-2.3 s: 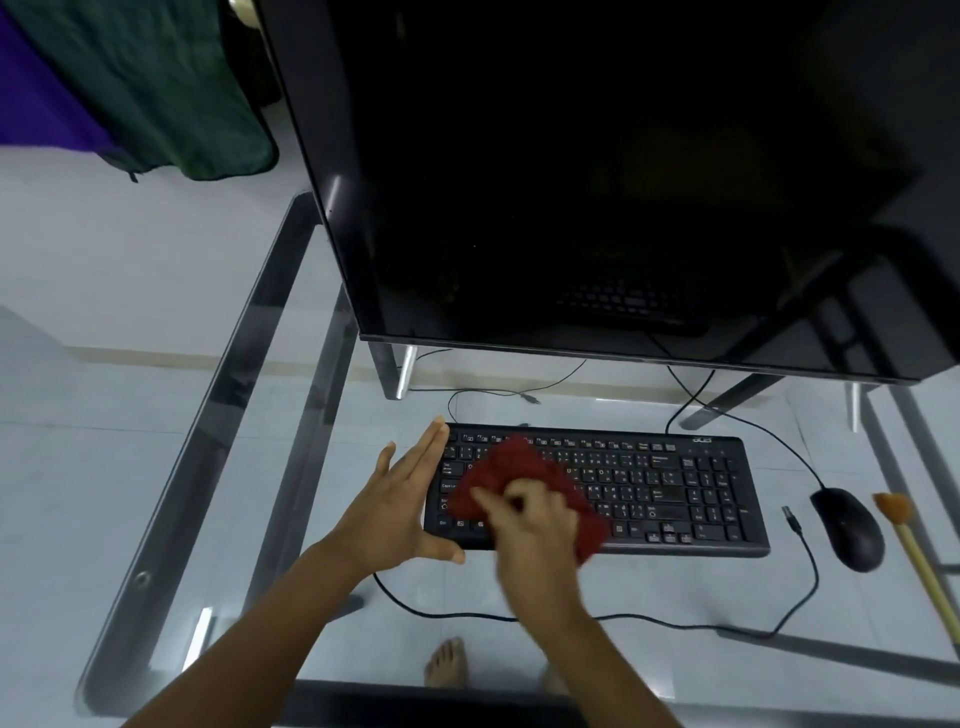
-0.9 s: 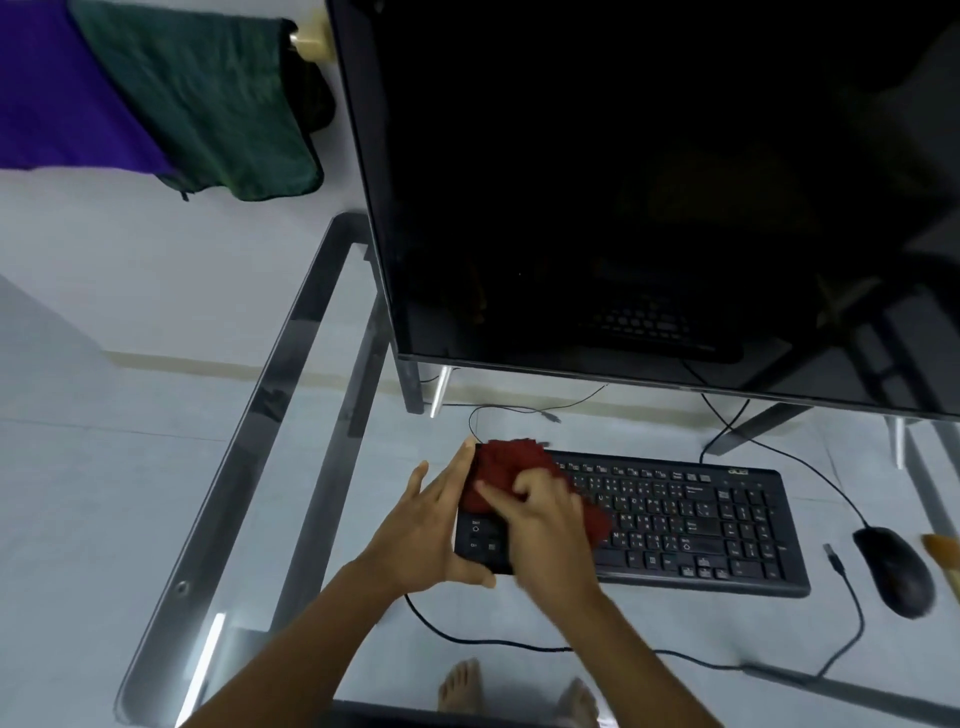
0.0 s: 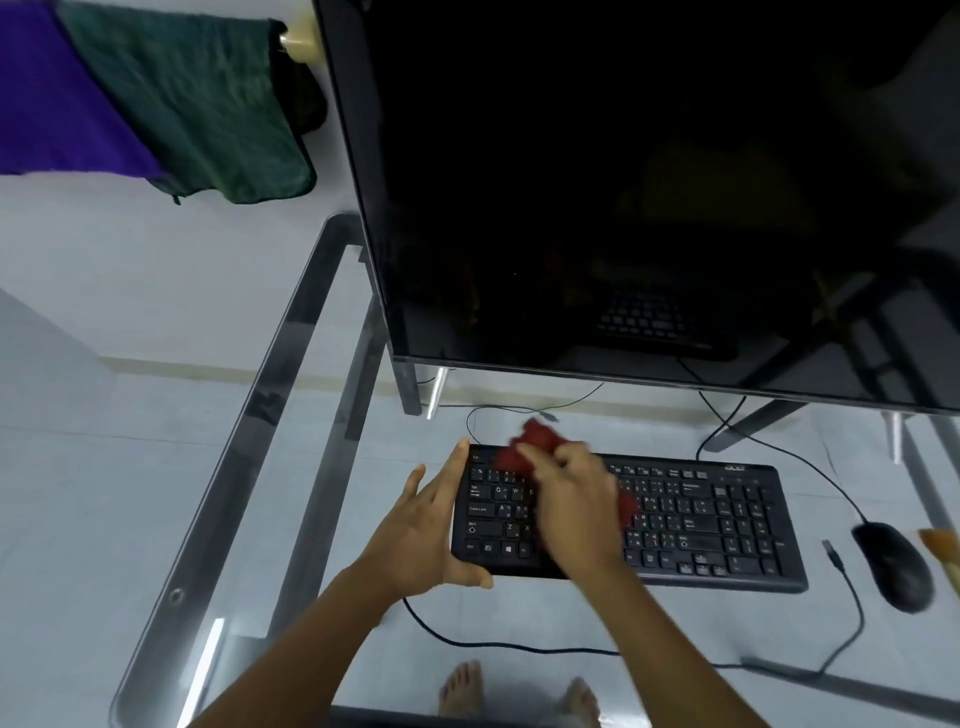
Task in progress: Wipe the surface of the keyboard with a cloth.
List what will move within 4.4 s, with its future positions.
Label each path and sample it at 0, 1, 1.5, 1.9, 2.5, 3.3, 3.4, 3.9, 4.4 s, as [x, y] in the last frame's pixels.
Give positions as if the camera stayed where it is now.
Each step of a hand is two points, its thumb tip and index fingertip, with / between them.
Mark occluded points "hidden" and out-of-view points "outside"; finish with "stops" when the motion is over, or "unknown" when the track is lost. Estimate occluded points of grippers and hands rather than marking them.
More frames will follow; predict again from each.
red cloth: [552, 462] [515, 466] [577, 530] [533, 519] [596, 449] [568, 460] [616, 459] [580, 467] [571, 493]
right hand: [554, 478]/[538, 441] [490, 508]/[462, 487] [577, 593]/[537, 576] [540, 558]/[505, 541] [579, 443]/[567, 427] [549, 462]/[529, 438] [598, 454]/[590, 430] [545, 473]/[536, 435] [535, 519]/[522, 478]

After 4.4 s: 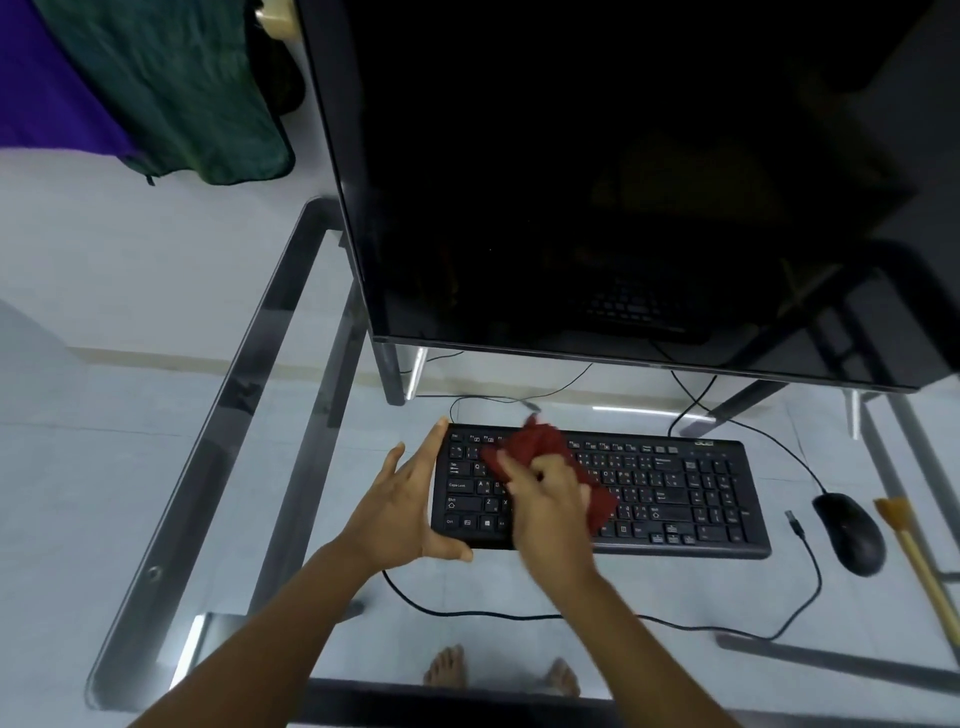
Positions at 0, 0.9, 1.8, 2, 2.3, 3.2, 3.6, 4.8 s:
red cloth: [547, 468] [508, 506] [578, 475] [487, 488] [494, 470] [707, 477] [664, 468] [754, 477]
left hand: [482, 556]/[444, 417] [483, 558]/[445, 419] [478, 557]/[447, 417] [476, 560]/[445, 419] [474, 561]/[445, 420] [642, 527]/[593, 451] [642, 531]/[591, 449] [654, 533]/[605, 446]
right hand: [513, 494]/[500, 455] [512, 566]/[465, 537] [549, 493]/[544, 460] [449, 518]/[483, 517] [453, 474]/[471, 491] [678, 467]/[656, 473] [627, 469]/[619, 476] [729, 490]/[716, 477]

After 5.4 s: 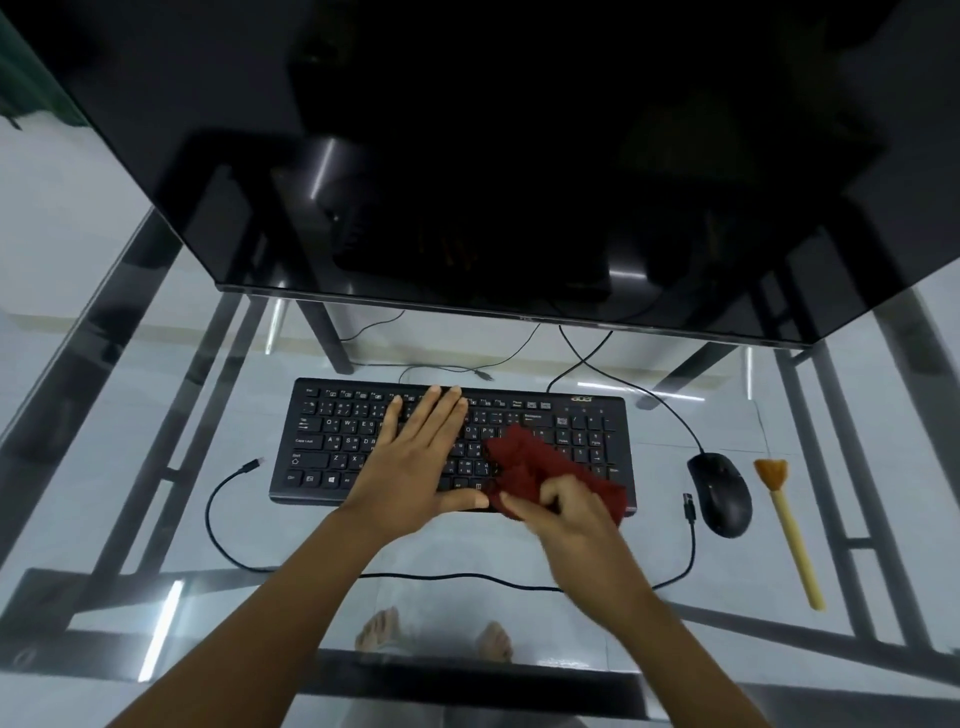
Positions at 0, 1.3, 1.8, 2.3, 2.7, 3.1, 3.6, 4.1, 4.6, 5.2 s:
red cloth: [546, 473] [591, 430] [580, 440] [539, 438] [568, 433] [580, 434] [544, 442] [573, 436] [581, 436] [598, 431]
right hand: [500, 528]/[518, 506] [558, 437]/[561, 403] [521, 443]/[536, 463] [498, 450]/[502, 446] [521, 440]/[527, 425] [555, 462]/[545, 426] [506, 461]/[508, 431] [554, 454]/[549, 401] [565, 443]/[570, 409] [585, 423]/[596, 394]

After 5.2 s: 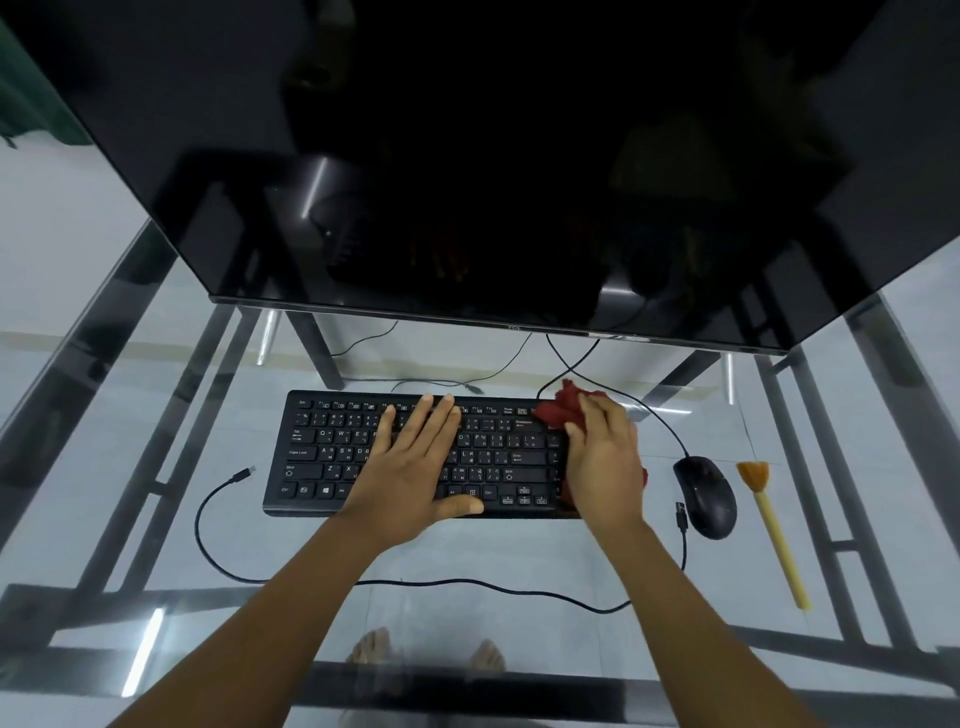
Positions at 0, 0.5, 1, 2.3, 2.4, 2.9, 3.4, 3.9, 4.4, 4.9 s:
red cloth: [585, 435] [585, 431] [581, 429] [610, 496] [609, 488] [612, 487] [548, 429] [532, 429] [437, 433] [396, 424]
left hand: [484, 499]/[453, 406] [485, 499]/[454, 410] [484, 499]/[453, 408] [485, 498]/[454, 407] [485, 500]/[454, 407] [484, 499]/[453, 406] [487, 498]/[455, 410] [465, 502]/[437, 405] [321, 488]/[293, 383] [302, 514]/[281, 381]
right hand: [573, 428]/[582, 399] [571, 427]/[579, 400] [565, 420]/[570, 391] [604, 545]/[603, 490] [603, 526]/[602, 476] [605, 527]/[608, 476] [551, 444]/[535, 402] [541, 443]/[522, 399] [429, 454]/[412, 402] [379, 442]/[362, 387]

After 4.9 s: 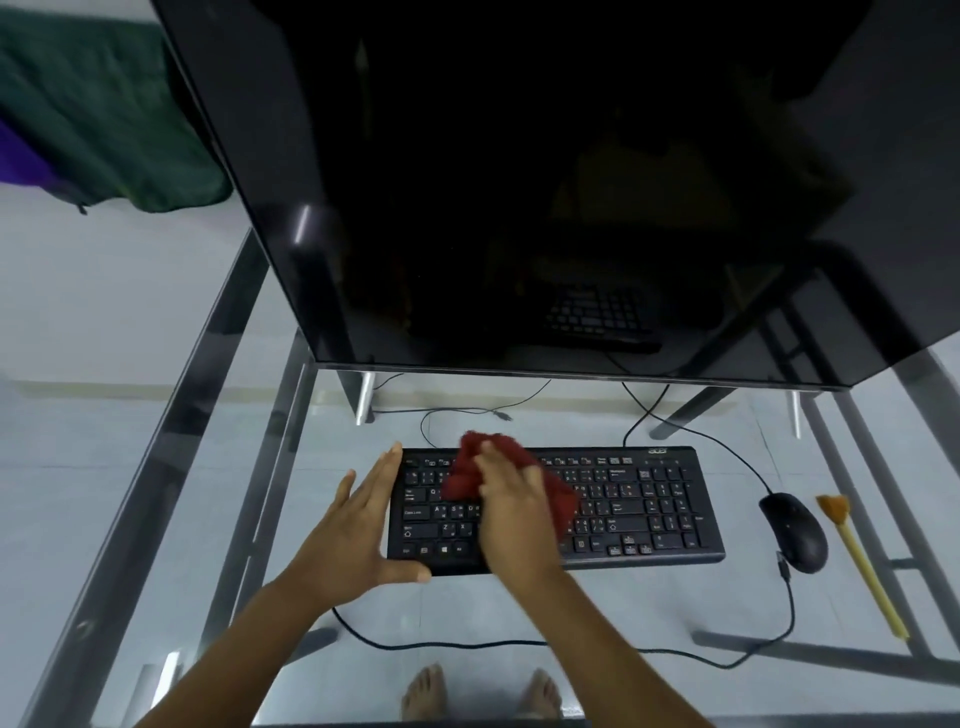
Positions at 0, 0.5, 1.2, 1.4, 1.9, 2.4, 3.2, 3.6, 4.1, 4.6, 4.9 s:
red cloth: [507, 480] [510, 470] [445, 498] [494, 515] [488, 526] [464, 528] [501, 497] [472, 479] [495, 484] [527, 510] [612, 490]
left hand: [439, 578]/[399, 445] [438, 571]/[402, 437] [432, 569]/[393, 436] [432, 572]/[397, 436] [434, 578]/[405, 433] [434, 581]/[404, 434] [434, 578]/[406, 438] [435, 578]/[401, 436] [439, 574]/[405, 434] [435, 576]/[407, 437] [502, 522]/[483, 443]
right hand: [492, 499]/[471, 446] [502, 483]/[483, 440] [416, 533]/[388, 498] [500, 556]/[462, 531] [502, 561]/[456, 540] [466, 559]/[427, 544] [498, 529]/[474, 482] [456, 506]/[432, 465] [491, 512]/[463, 466] [527, 562]/[491, 513] [605, 521]/[583, 475]

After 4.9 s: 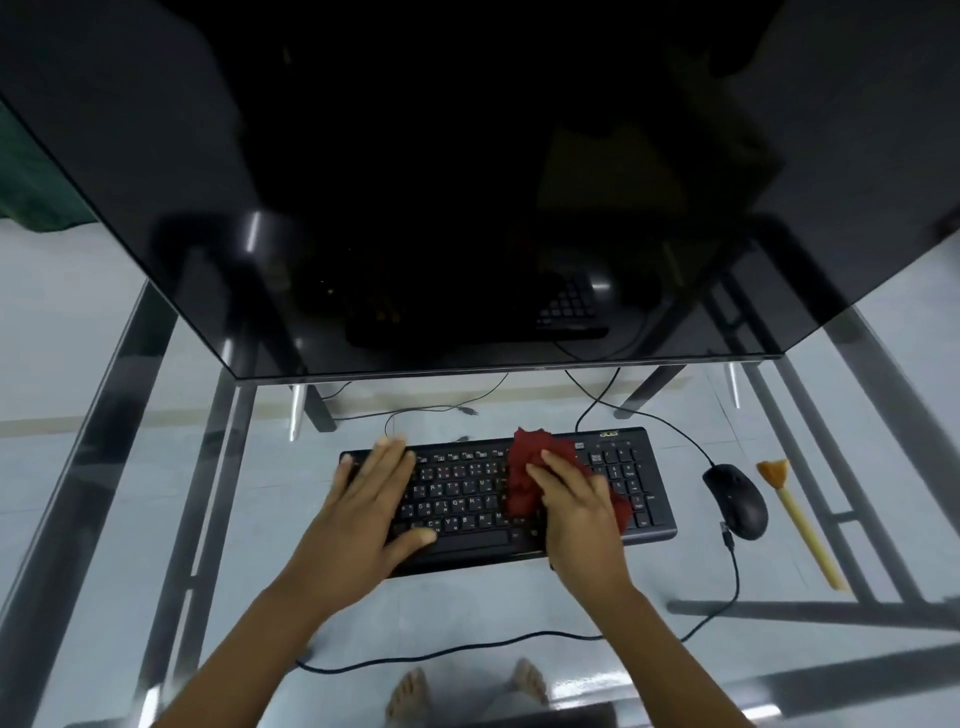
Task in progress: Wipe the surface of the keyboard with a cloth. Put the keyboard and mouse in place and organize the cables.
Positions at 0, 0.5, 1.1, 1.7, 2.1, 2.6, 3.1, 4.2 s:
red cloth: [558, 480] [619, 465] [601, 475] [653, 472] [648, 494] [896, 451] outside [945, 522]
left hand: [440, 528]/[419, 447] [509, 509]/[487, 453] [526, 509]/[500, 453] [550, 505]/[523, 450] [613, 522]/[591, 510] [767, 451]/[761, 441] [857, 488]/[844, 480] [517, 438]/[487, 407]
right hand: [553, 512]/[528, 468] [601, 494]/[581, 451] [597, 504]/[562, 463] [628, 500]/[605, 459] [628, 495]/[628, 476] [833, 445]/[836, 439] [934, 497]/[925, 488] [625, 437]/[619, 404]

